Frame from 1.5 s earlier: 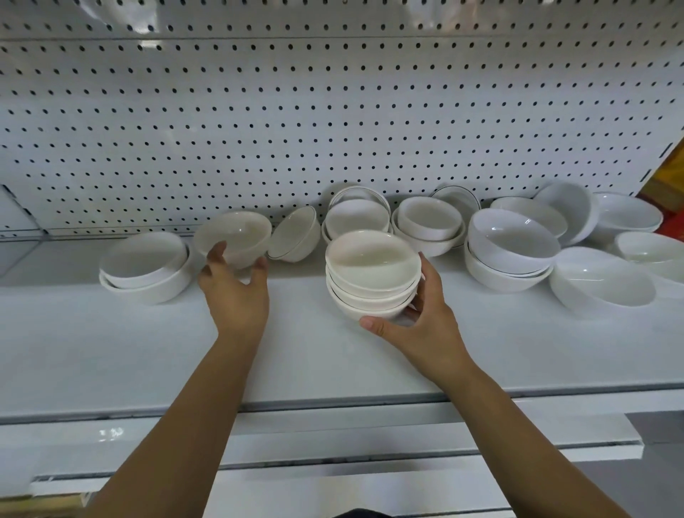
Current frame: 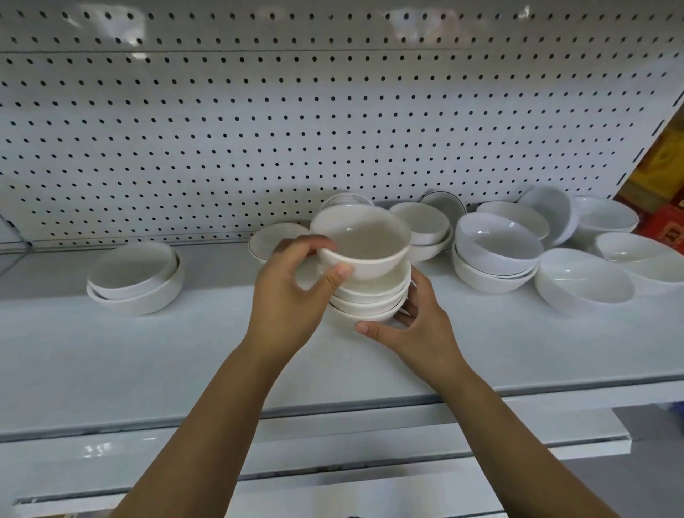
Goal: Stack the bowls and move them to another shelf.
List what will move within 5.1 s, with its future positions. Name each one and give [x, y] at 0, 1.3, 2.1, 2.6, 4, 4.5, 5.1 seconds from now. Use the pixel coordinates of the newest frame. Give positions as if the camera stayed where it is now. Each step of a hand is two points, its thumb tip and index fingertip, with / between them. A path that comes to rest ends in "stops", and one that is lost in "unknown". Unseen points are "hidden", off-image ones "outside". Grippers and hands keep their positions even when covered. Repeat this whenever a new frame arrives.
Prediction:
stack of cream bowls: [367, 293] [378, 310] outside outside outside outside outside
cream bowl: [360, 239] [379, 269] outside outside outside outside outside
left hand: [345, 267]/[335, 249] [348, 280]/[349, 256] outside outside outside outside outside
right hand: [357, 329]/[393, 264] [365, 339]/[402, 273] outside outside outside outside outside

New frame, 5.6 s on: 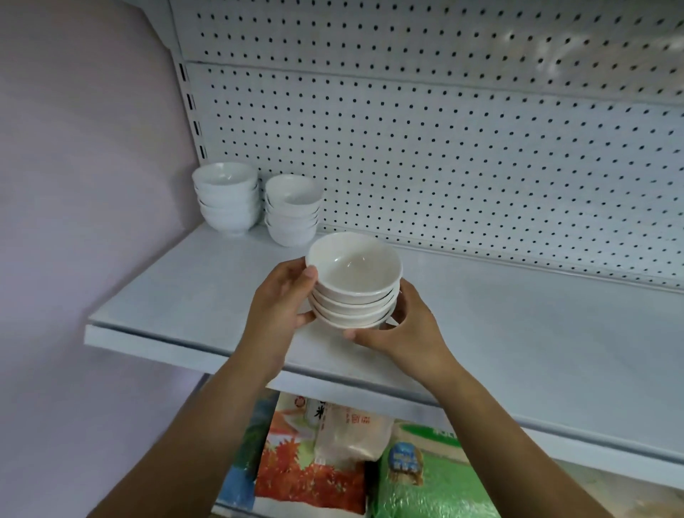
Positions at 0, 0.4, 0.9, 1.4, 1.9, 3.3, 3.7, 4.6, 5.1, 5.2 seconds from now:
stack of cream bowls: [354, 308] [359, 275] [364, 240] [367, 232] [363, 238] hidden hidden hidden hidden hidden
cream bowl: [354, 266] [359, 237] [365, 206] [368, 200] [364, 205] hidden hidden hidden hidden hidden
left hand: [314, 269]/[314, 266] [322, 239]/[325, 239] [334, 211]/[330, 210] [324, 251]/[337, 213] [287, 298]/[277, 266] unknown
right hand: [348, 338]/[377, 277] [352, 298]/[376, 251] [356, 259]/[389, 237] [365, 250]/[391, 235] [337, 298]/[365, 258] unknown

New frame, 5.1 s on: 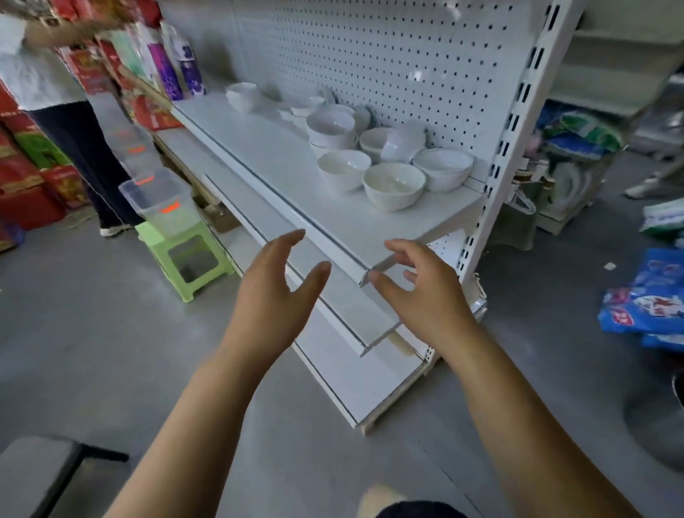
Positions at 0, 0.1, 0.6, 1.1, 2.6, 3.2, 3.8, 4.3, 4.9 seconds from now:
cream bowl: [344, 169] [344, 169] [344, 169] [344, 169] [326, 179] [326, 175] [317, 170] stops
cream bowl: [393, 185] [393, 185] [393, 185] [389, 181] [333, 156] [334, 154] [326, 153] stops
wide white bowl: [330, 127] [330, 127] [330, 127] [330, 127] [330, 127] [329, 127] [294, 112] [289, 129] [281, 127]
left hand: [326, 260]/[301, 225] [327, 239]/[302, 207] [323, 165]/[307, 150] [318, 153]/[321, 151] [303, 142]/[317, 156] [320, 140]/[313, 132] [287, 125]/[280, 122] [279, 139]/[273, 132] [269, 137]/[264, 130]
right hand: [372, 273]/[383, 244] [371, 262]/[384, 235] [363, 196]/[406, 168] [355, 185]/[422, 168] [308, 166]/[362, 142] [310, 162]/[366, 149] [310, 120]/[320, 118] [303, 150]/[312, 151] [308, 133]/[307, 137]

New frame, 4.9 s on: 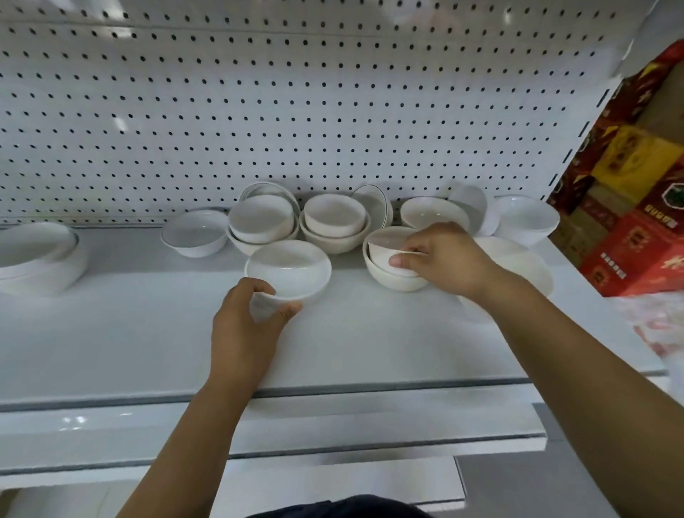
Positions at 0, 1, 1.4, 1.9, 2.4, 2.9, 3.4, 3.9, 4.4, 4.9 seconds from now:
cream bowl: [477, 308] [477, 308] [477, 308] [477, 308] [477, 308] [477, 308] [499, 308] [466, 313] [429, 304] [426, 299]
cream bowl: [516, 269] [516, 269] [516, 269] [516, 269] [516, 269] [516, 269] [507, 293] [482, 299] [448, 291] [445, 285]
wide white bowl: [287, 272] [230, 281] stops
small white bowl: [395, 250] [325, 294] stops
cream bowl: [395, 278] [395, 278] [395, 278] [398, 253] [388, 253] [490, 216] [500, 256] [459, 266] [410, 263] [404, 259]
left hand: [296, 302]/[272, 296] [238, 309]/[210, 295] [240, 307]/[197, 287] [301, 319]/[276, 309] [358, 324]/[344, 313] [497, 306]/[447, 259] [511, 313]/[471, 248] [483, 314]/[436, 252] [458, 304]/[385, 257] [446, 298]/[384, 254]
right hand: [390, 258]/[427, 267] [328, 317]/[332, 319] [331, 322]/[336, 294] [387, 279]/[417, 290] [402, 258]/[417, 277] [521, 235]/[516, 241] [540, 278]/[530, 283] [506, 293]/[492, 273] [453, 235]/[443, 218] [436, 247]/[452, 234]

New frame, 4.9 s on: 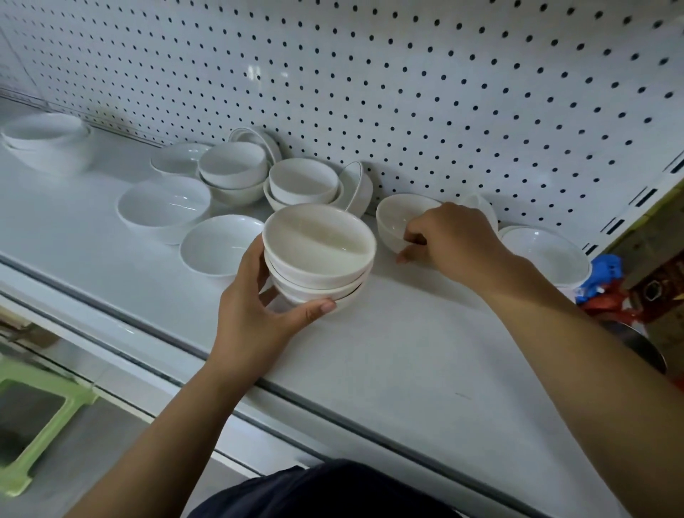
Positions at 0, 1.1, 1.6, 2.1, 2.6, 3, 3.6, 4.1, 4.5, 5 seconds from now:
cream bowl: [317, 299] [309, 302] [306, 307] [302, 303] [290, 298] [303, 355] outside hidden hidden hidden
cream bowl: [317, 286] [309, 286] [307, 291] [305, 288] [297, 286] [314, 346] outside hidden hidden hidden
cream bowl: [318, 247] [307, 263] [306, 274] [305, 271] [297, 270] [318, 334] outside hidden hidden hidden
cream bowl: [406, 221] [323, 202] [322, 229] [323, 229] [335, 235] [392, 290] outside hidden hidden hidden
left hand: [331, 306]/[282, 229] [315, 285]/[281, 225] [310, 283]/[282, 228] [290, 251]/[275, 209] [281, 219]/[309, 207] [314, 265]/[358, 251] unknown
right hand: [391, 254]/[423, 247] [343, 230]/[351, 240] [347, 257]/[348, 263] [345, 285]/[384, 242] [299, 310]/[349, 257] [308, 360]/[411, 316] outside unknown

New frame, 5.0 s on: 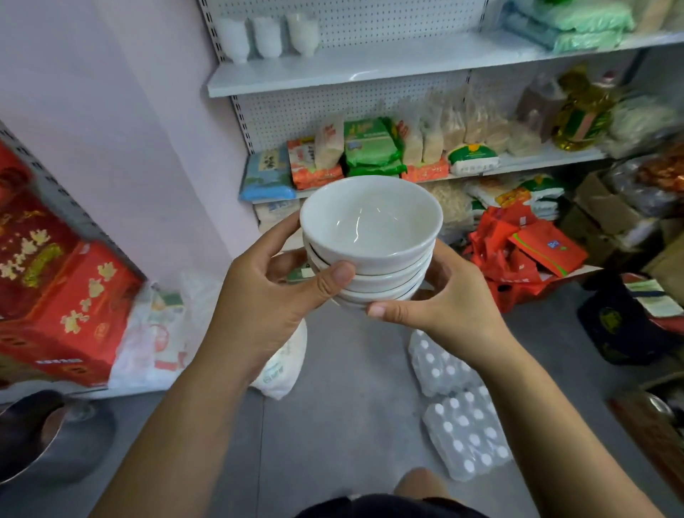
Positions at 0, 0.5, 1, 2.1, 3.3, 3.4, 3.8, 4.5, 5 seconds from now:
cream bowl: [369, 302] [367, 144] [363, 96] [333, 30] [345, 41] [344, 43] [340, 41] [341, 27] hidden
cream bowl: [369, 294] [367, 140] [363, 91] [333, 27] [344, 36] [343, 37] [340, 35] [341, 21] hidden
cream bowl: [370, 279] [367, 132] [362, 85] [333, 23] [343, 30] [342, 32] [339, 29] [340, 14] hidden
cream bowl: [371, 223] [367, 103] [361, 64] [333, 9] [341, 19] [340, 19] [337, 18] [339, 5] hidden
left hand: [355, 273]/[317, 208] [361, 119]/[334, 103] [357, 80]/[337, 68] [326, 16]/[318, 12] [334, 40]/[329, 35] [332, 47]/[327, 38] [333, 53]/[324, 33] [319, 57]/[308, 50] [295, 113]/[273, 109]
right hand: [372, 311]/[391, 232] [370, 161]/[379, 125] [365, 109]/[370, 88] [334, 40]/[340, 26] [342, 43]/[350, 31] [342, 42]/[351, 33] [340, 40]/[347, 35] [343, 50]/[344, 37] [306, 96]/[290, 85]

